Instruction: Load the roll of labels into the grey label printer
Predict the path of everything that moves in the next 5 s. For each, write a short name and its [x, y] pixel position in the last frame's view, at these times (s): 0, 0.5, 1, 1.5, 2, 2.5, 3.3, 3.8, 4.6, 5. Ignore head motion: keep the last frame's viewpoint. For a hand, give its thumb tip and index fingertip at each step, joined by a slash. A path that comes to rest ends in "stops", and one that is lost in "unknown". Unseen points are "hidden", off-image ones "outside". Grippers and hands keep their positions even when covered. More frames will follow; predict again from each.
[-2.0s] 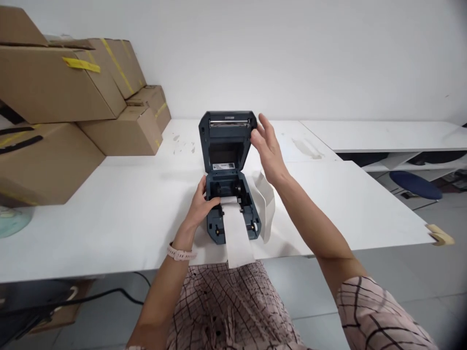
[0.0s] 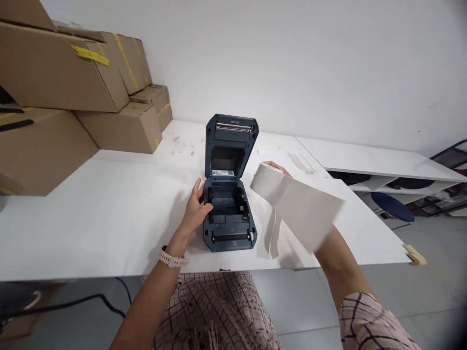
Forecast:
grey label printer: [227, 187] [229, 180] [227, 181] [227, 182] [227, 182] [227, 182] [227, 181] [227, 183] [229, 183] [236, 183]
large white label roll: [267, 181] [226, 200] [223, 200] [224, 200] [225, 201] [226, 200] [226, 199] [226, 199] [230, 202] [233, 201]
left hand: [212, 204]/[200, 178] [211, 205]/[199, 178] [213, 204]/[202, 178] [212, 206]/[206, 178] [213, 206]/[208, 179] [213, 208]/[210, 180] [213, 204]/[210, 180] [205, 192]/[201, 178] [249, 264]/[252, 235] [208, 274]/[217, 260]
right hand: [263, 176]/[259, 168] [218, 216]/[214, 196] [224, 253]/[213, 224] [224, 254]/[214, 226] [219, 257]/[212, 228] [217, 262]/[214, 229] [237, 333]/[205, 271] [247, 145]/[255, 125] [261, 171]/[262, 151] [278, 101]/[242, 117]

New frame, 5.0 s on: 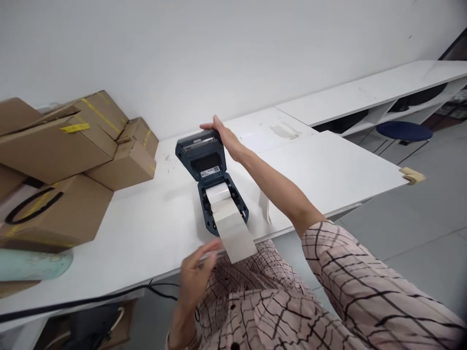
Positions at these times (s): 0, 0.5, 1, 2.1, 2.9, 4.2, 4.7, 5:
grey label printer: [213, 181] [221, 201] [221, 200] [220, 199] [221, 198] [216, 178] [218, 185] [217, 185]
large white label roll: [217, 194] hidden hidden hidden hidden [219, 195] [245, 166] [248, 173]
left hand: [213, 252]/[219, 241] [211, 209]/[201, 201] [212, 223]/[199, 215] [211, 235]/[211, 241] [212, 226]/[201, 210] [208, 206]/[206, 192] stops
right hand: [211, 112]/[198, 130] [231, 204]/[238, 188] [232, 205]/[238, 189] [227, 216]/[224, 201] [241, 212]/[241, 190] [217, 206]/[206, 192] [249, 175]/[236, 153] [254, 179]/[243, 161]

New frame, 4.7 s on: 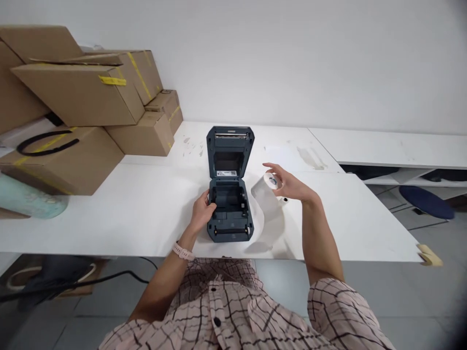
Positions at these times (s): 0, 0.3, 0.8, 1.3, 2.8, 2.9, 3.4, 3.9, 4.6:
grey label printer: [229, 187] [229, 187] [228, 186] [230, 183] [229, 184] [230, 185] [230, 205] stops
large white label roll: [270, 184] [266, 189] stops
small white label roll: [284, 201] [286, 201] [291, 199] [230, 206] stops
left hand: [214, 206]/[214, 189] [215, 205]/[213, 189] [215, 206]/[214, 189] [215, 205]/[213, 189] [227, 234]/[207, 211] [226, 237]/[207, 212] [221, 215]/[207, 199] [216, 225]/[207, 215] [228, 246]/[221, 266]
right hand: [268, 192]/[263, 165] [268, 196]/[263, 173] [287, 196]/[277, 189] [224, 207]/[216, 191] [258, 122]/[248, 117] [260, 124]/[244, 119] [242, 215]/[255, 195] [244, 217]/[251, 200] [233, 226]/[234, 208]

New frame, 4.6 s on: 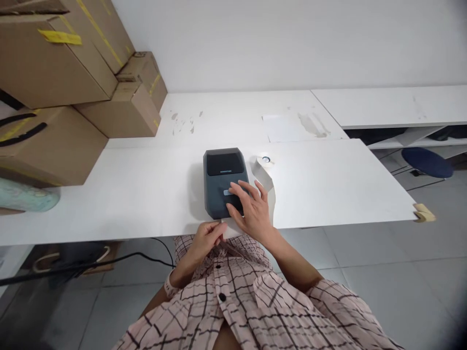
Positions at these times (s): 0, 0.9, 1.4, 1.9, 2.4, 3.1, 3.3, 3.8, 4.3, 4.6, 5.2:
grey label printer: [225, 183] [225, 170] [225, 160] [224, 162] [222, 162] [225, 163] [225, 158] [225, 159] [225, 158] [224, 160] [226, 181]
large white label roll: [265, 164] [265, 164] [265, 164] [265, 164] [265, 164] [234, 167] [225, 168] [225, 176] stops
small white label roll: [225, 185] [225, 185] [227, 184] [283, 179] stops
left hand: [227, 223]/[221, 241] [209, 177]/[196, 159] [213, 182]/[204, 164] [209, 182]/[203, 163] [209, 183]/[203, 163] [210, 181]/[203, 163] [209, 183]/[201, 163] [209, 182]/[201, 164] [213, 184]/[203, 170] [221, 212]/[205, 196] [204, 204]/[193, 190]
right hand: [230, 204]/[229, 184] [252, 145]/[257, 121] [223, 175]/[219, 176] [282, 188]/[270, 175] [285, 184]/[283, 171] unknown

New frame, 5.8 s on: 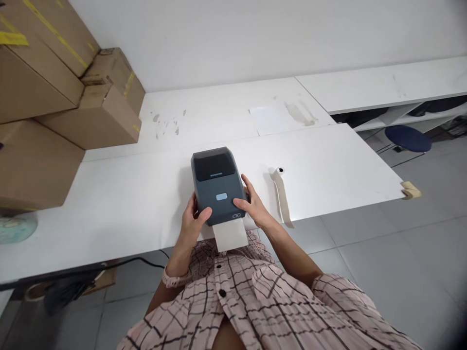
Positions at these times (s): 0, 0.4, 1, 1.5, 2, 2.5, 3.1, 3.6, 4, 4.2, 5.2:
grey label printer: [218, 185] [218, 186] [217, 188] [218, 187] [218, 180] [213, 163] stops
large white label roll: [215, 179] [215, 179] [215, 179] [215, 179] [215, 179] [215, 179] [213, 181] [257, 156] [258, 163] stops
small white label roll: [279, 172] [279, 172] [279, 172] [279, 172] [279, 172] [279, 172] [279, 172] [279, 172] [279, 172] [272, 175] [219, 187]
left hand: [210, 204]/[202, 188] [220, 232]/[215, 236] [203, 226]/[203, 237] [215, 221]/[196, 199] [192, 202]/[186, 178] [201, 189]/[199, 181] [199, 189]/[202, 184] [200, 189]/[200, 180] [200, 189]/[200, 180] [201, 189]/[200, 180] [208, 187]/[201, 174]
right hand: [233, 199]/[242, 173] [234, 198]/[240, 174] [220, 213]/[216, 187] [238, 211]/[246, 186] [243, 191]/[246, 160] [209, 129]/[212, 92] [216, 191]/[191, 159] [257, 164]/[248, 134] [281, 171]/[273, 150] [271, 184]/[261, 173] [229, 204]/[213, 202]

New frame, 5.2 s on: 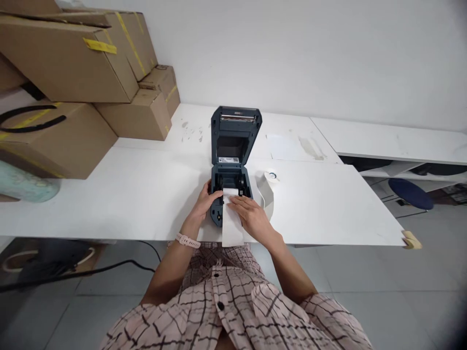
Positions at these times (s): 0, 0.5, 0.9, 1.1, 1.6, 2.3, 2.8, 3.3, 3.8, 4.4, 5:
grey label printer: [233, 169] [232, 168] [231, 169] [232, 170] [242, 184] [233, 191] [234, 193] [234, 193] [236, 189] [231, 171] [231, 172]
small white label roll: [231, 193] [231, 193] [230, 193] [231, 192] [231, 192] [231, 192] [231, 192] [231, 192] [231, 192] [231, 192] [261, 199]
left hand: [222, 190]/[216, 178] [224, 190]/[216, 178] [226, 206]/[214, 190] [229, 222]/[214, 199] [206, 209]/[200, 196] [224, 204]/[216, 190] [240, 239]/[237, 251] [224, 226]/[220, 241] [214, 207]/[211, 188] [223, 189]/[215, 171] [216, 191]/[209, 170]
right hand: [238, 210]/[224, 205] [231, 259]/[226, 220] [246, 229]/[236, 224] [264, 175]/[257, 154] [271, 157]/[253, 145] [246, 203]/[254, 184] [243, 207]/[242, 191] [228, 219]/[224, 203] [260, 203]/[263, 182] [241, 162]/[235, 153] [264, 207]/[249, 195]

